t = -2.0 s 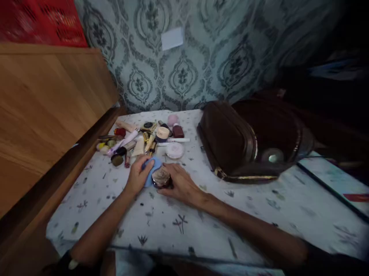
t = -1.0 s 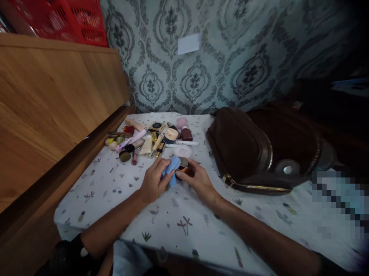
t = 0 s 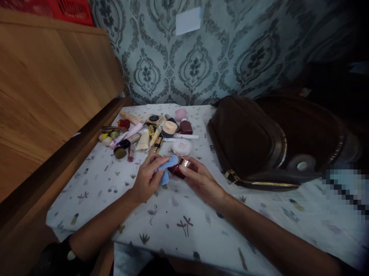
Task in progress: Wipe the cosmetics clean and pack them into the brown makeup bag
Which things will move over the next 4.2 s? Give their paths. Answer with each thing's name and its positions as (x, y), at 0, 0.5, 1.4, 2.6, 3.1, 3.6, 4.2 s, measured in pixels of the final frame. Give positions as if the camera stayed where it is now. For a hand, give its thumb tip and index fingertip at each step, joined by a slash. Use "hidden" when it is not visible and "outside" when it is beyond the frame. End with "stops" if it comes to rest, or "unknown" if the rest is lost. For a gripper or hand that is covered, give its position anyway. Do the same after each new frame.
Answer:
red cream jar with rose-gold lid: (180, 167) (182, 166) (180, 162) (180, 161) (166, 167) (174, 165) (260, 146)
blue cleaning cloth: (168, 166) (165, 166) (164, 168) (163, 175) hidden hidden (154, 167)
right hand: (180, 166)/(179, 161) (187, 160)/(173, 162) (187, 157)/(178, 158) (179, 167)/(182, 152) (169, 180)/(175, 155) (176, 174)/(182, 164) (330, 159)/(314, 129)

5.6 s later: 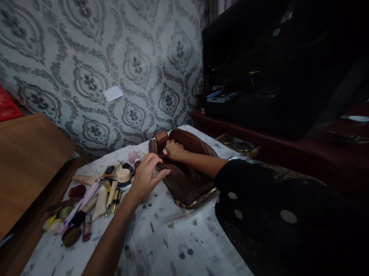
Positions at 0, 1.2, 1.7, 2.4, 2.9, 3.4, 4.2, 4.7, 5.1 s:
brown leather makeup bag: (186, 170) (170, 169) (184, 168) (184, 170) (182, 169) stops
left hand: (170, 169)/(164, 166) (167, 170)/(164, 165) (167, 171)/(164, 165) (166, 170)/(166, 160) (166, 170)/(166, 161) (167, 171)/(167, 160) (165, 245)/(170, 225) (153, 193)/(155, 179) (151, 154)/(158, 138)

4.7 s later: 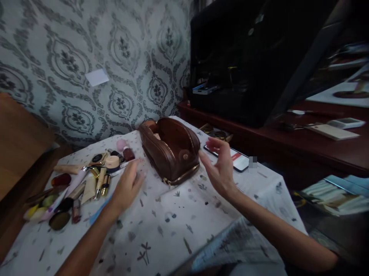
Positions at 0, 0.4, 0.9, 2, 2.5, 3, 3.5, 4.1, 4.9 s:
left hand: (143, 171)/(145, 161) (140, 140)/(147, 124) (137, 137)/(138, 130) (143, 203)/(146, 188) (143, 207)/(150, 192) (147, 208)/(152, 199) (139, 207)/(146, 202) (117, 164)/(113, 154) (112, 159)/(109, 153)
right hand: (198, 152)/(203, 141) (187, 147)/(189, 144) (189, 148)/(186, 149) unknown

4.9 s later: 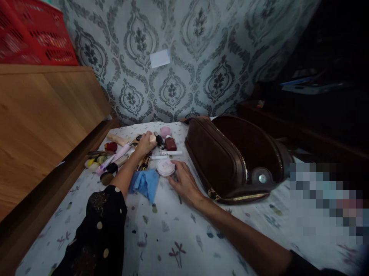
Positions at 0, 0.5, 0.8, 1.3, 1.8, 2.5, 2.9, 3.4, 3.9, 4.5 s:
blue cleaning cloth: (146, 184) (146, 184) (146, 184) (146, 184) (150, 183) (166, 171) (159, 182) (166, 175) (159, 179) (166, 172)
black bottle with silver cap: (160, 141) (160, 140) (161, 140) (162, 139) (169, 173) (175, 169) (169, 173) (174, 175) (169, 176) (174, 174)
left hand: (155, 143)/(153, 136) (164, 138)/(159, 133) (166, 137)/(156, 129) (165, 145)/(165, 135) (152, 180)/(153, 173) (169, 181)/(168, 172) (161, 187)/(157, 186) (171, 184)/(166, 171) (161, 184)/(158, 178) (169, 182)/(169, 170)
right hand: (170, 176)/(168, 162) (172, 175)/(169, 162) (172, 173)/(171, 161) (177, 163)/(176, 157) (174, 161)/(176, 166) (173, 164)/(175, 167) (176, 162)/(172, 156) (167, 173)/(177, 171) (175, 165)/(170, 162) (170, 165)/(173, 165)

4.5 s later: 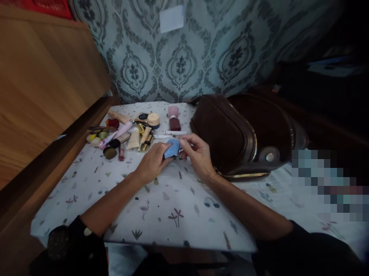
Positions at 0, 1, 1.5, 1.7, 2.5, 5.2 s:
blue cleaning cloth: (172, 149) (166, 151) (157, 154) (161, 154) (154, 157) hidden
black bottle with silver cap: (181, 150) (176, 142) (170, 149) (174, 150) (172, 144) (168, 166)
left hand: (174, 158)/(175, 147) (167, 156)/(170, 152) (154, 162)/(155, 163) (164, 156)/(163, 158) (159, 156)/(152, 152) unknown
right hand: (178, 140)/(180, 142) (178, 141)/(175, 132) (177, 140)/(182, 141) (177, 140)/(185, 145) (185, 134)/(184, 137) (163, 172)/(158, 163)

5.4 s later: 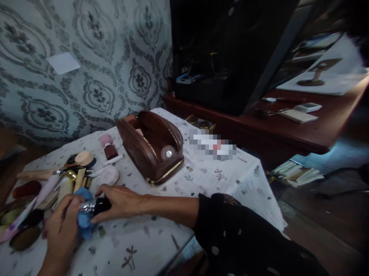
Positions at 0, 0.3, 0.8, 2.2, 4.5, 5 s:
blue cleaning cloth: (85, 211) (77, 215) (57, 212) hidden hidden (86, 197)
black bottle with silver cap: (95, 206) (93, 208) (88, 199) hidden hidden (95, 190)
left hand: (79, 197)/(82, 205) (74, 196)/(79, 207) (76, 180)/(75, 191) (142, 139)/(144, 131) (144, 137)/(144, 135) (135, 113)/(136, 115)
right hand: (85, 233)/(93, 200) (78, 223)/(95, 212) (92, 214)/(92, 191) (170, 131)/(172, 123) (170, 132)/(171, 127) (169, 134)/(171, 126)

